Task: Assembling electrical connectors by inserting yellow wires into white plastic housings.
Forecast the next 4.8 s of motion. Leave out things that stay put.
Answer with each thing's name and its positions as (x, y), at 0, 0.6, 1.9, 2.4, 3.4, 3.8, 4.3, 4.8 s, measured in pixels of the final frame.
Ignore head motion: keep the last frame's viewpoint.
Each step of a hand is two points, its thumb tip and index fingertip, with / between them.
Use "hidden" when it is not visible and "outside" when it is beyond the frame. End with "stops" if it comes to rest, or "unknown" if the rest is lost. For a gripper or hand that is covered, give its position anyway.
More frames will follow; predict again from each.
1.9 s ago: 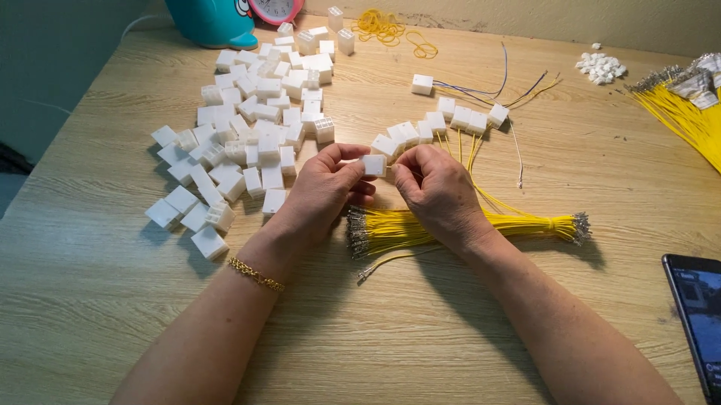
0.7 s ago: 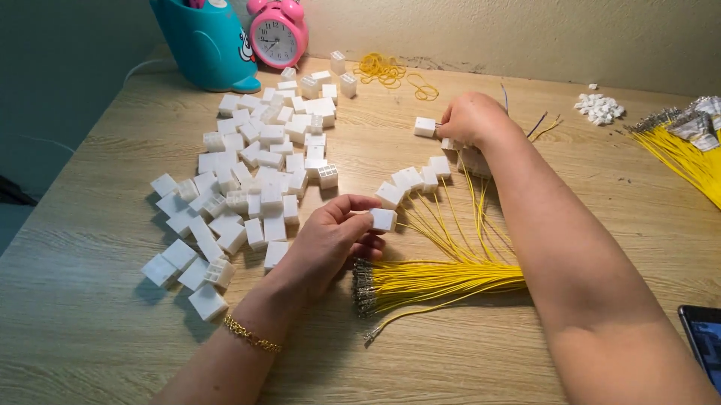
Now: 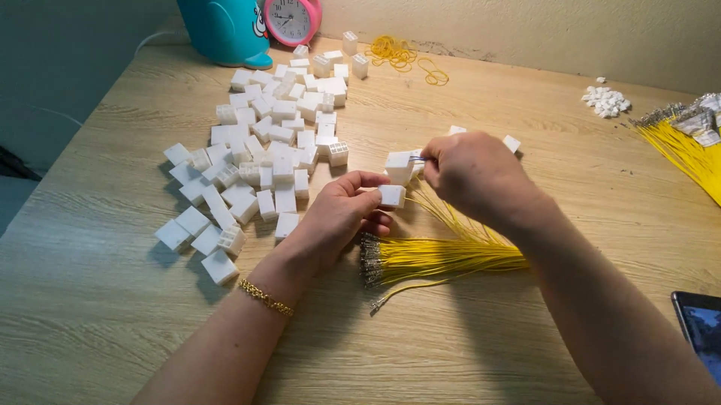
white connector with multicolored wires: (399, 165) (394, 170) (395, 175) (413, 141) (425, 95) stops
white plastic connector housing: (338, 154) (338, 154) (338, 154) (338, 154) (338, 154) (349, 163) (365, 177) (385, 194)
left hand: (381, 197)/(391, 184) (381, 198)/(384, 175) (383, 198)/(390, 175) (377, 196)/(382, 172) (380, 195)/(378, 173) (346, 177)/(356, 150) (337, 148)/(338, 155) (384, 198)/(384, 177)
right hand: (427, 163)/(436, 174) (418, 177)/(422, 174) (414, 171)/(412, 192) (441, 134)/(444, 151) (433, 117)/(419, 102) (416, 208)/(406, 202) (401, 232)/(411, 233) (411, 224)/(413, 224)

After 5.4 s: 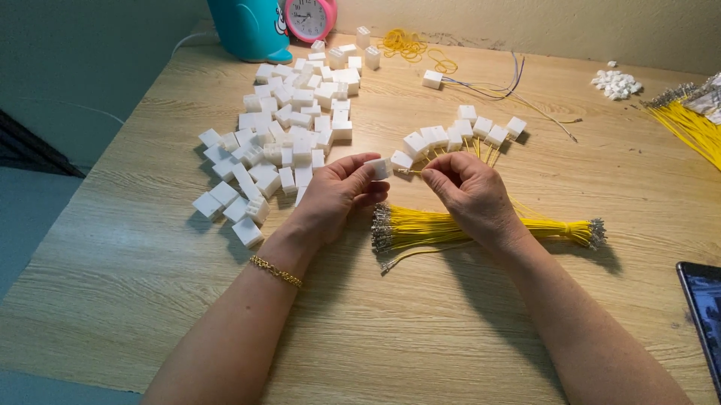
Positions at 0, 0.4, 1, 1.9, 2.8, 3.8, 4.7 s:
white plastic connector housing: (377, 169) (378, 168) (376, 170) (382, 172) (392, 171) stops
left hand: (375, 166)/(379, 158) (374, 165)/(376, 156) (378, 160)/(377, 154) (372, 164)/(377, 156) (388, 166)/(389, 154) (390, 159)/(393, 149) (391, 165)/(393, 151)
right hand: (425, 168)/(425, 168) (423, 164)/(422, 174) (423, 165)/(421, 176) (416, 176)/(419, 184) (416, 175)/(416, 182) (416, 172)/(417, 179) (414, 177)/(411, 169)

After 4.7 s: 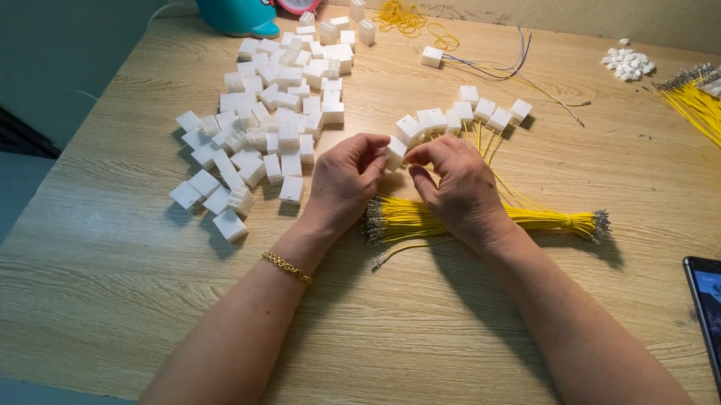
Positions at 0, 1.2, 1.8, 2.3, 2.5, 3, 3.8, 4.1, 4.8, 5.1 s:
white plastic connector housing: (333, 113) (333, 113) (352, 142) (370, 171) (367, 175) (365, 190) hidden hidden hidden hidden
left hand: (386, 153)/(389, 138) (376, 165)/(392, 158) (335, 107)/(336, 115) (379, 168)/(389, 159) (379, 181)/(385, 161) (383, 186)/(391, 185) (384, 185)/(391, 189) (372, 180)/(377, 180) (379, 189)/(381, 187) (382, 185)/(378, 188)
right hand: (411, 167)/(408, 158) (401, 196)/(415, 199) (406, 187)/(406, 190) (408, 187)/(408, 190) (409, 189)/(411, 191) (404, 193)/(406, 195) (405, 194)/(410, 198) (406, 191)/(409, 195) (402, 199)/(405, 199) (401, 196)/(407, 197)

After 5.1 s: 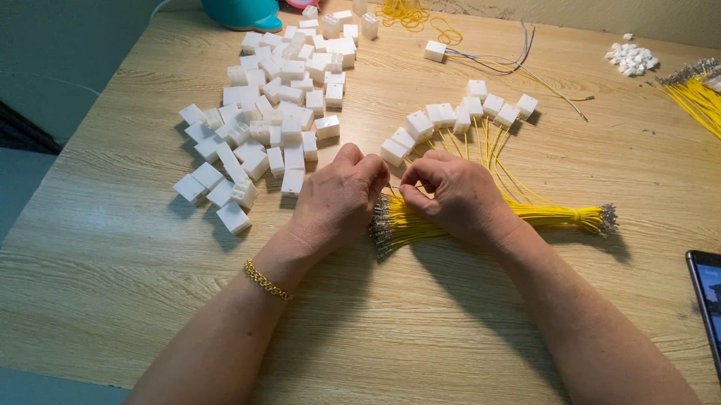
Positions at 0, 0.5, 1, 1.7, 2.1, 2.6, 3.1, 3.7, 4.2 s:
left hand: (385, 178)/(381, 181) (381, 174)/(385, 178) (380, 171)/(388, 171) (387, 178)/(391, 180) (388, 176)/(393, 179) (389, 173)/(393, 176) (396, 170)/(385, 180) (388, 177)/(387, 179) (388, 181)/(394, 173)
right hand: (404, 189)/(410, 191) (408, 178)/(409, 182) (410, 175)/(411, 180) (406, 185)/(410, 185) stops

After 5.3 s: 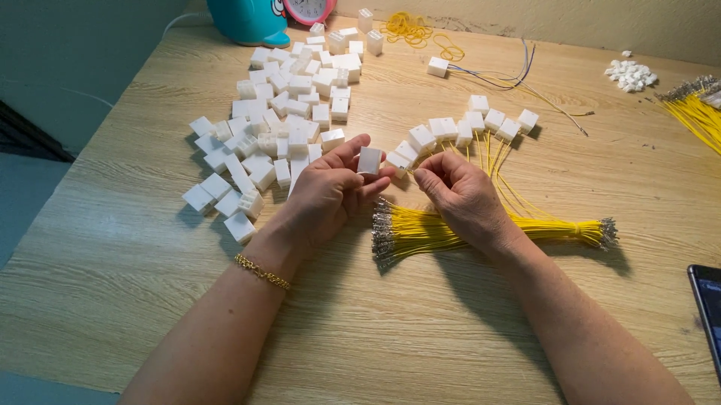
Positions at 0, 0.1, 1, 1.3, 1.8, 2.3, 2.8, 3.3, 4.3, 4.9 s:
white plastic connector housing: (370, 161) (369, 160) (385, 173) (385, 167) (375, 169) (380, 167) (383, 172) (391, 176) (398, 176) (398, 175)
left hand: (365, 180)/(369, 140) (362, 177)/(368, 136) (387, 184)/(396, 149) (378, 171)/(390, 142) (382, 176)/(382, 147) (377, 160)/(366, 162) (379, 166)/(385, 156) (390, 172)/(390, 163) (398, 170)/(397, 162) (399, 169)/(398, 162)
right hand: (418, 167)/(420, 174) (419, 167)/(421, 174) (414, 178)/(415, 182) (414, 177)/(417, 181) (418, 176)/(416, 178) (418, 172)/(418, 176) (416, 181)/(420, 181) (417, 186)/(418, 185) (417, 178)/(417, 182) (417, 178)/(419, 183)

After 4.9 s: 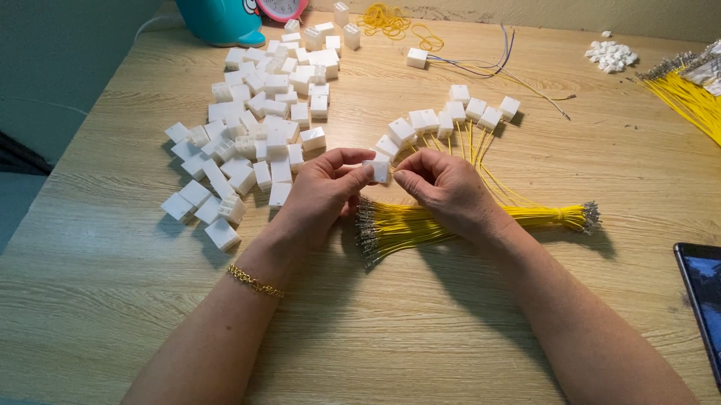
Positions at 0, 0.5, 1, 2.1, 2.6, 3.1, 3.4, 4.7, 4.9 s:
white plastic connector housing: (377, 171) (389, 161) (417, 136) (398, 143) stops
white plastic connector housing: (313, 138) (313, 138) (313, 138) (313, 138) (342, 147) (374, 157) (372, 156) (377, 164) (379, 165)
yellow wire with metal terminal: (393, 173) (405, 163) hidden (414, 156) hidden hidden hidden hidden hidden
yellow wire with metal terminal: hidden hidden hidden (380, 191) (391, 170) (400, 159) (396, 164) stops
bunch of white housings on yellow wires: (445, 121) (445, 121) (485, 118) (473, 114) stops
left hand: (378, 165)/(378, 158) (390, 155)/(390, 144) (415, 130)/(420, 114) (354, 182)/(363, 179) (327, 136)/(329, 138) (367, 144)/(370, 133) (362, 143)/(366, 135) (366, 148)/(371, 145) (371, 149)/(373, 148)
right hand: (398, 173)/(400, 178) (407, 164)/(408, 160) (393, 195)/(396, 194) (393, 189)/(396, 196) (396, 178)/(396, 178) (403, 163)/(407, 167) (399, 170)/(404, 170) stops

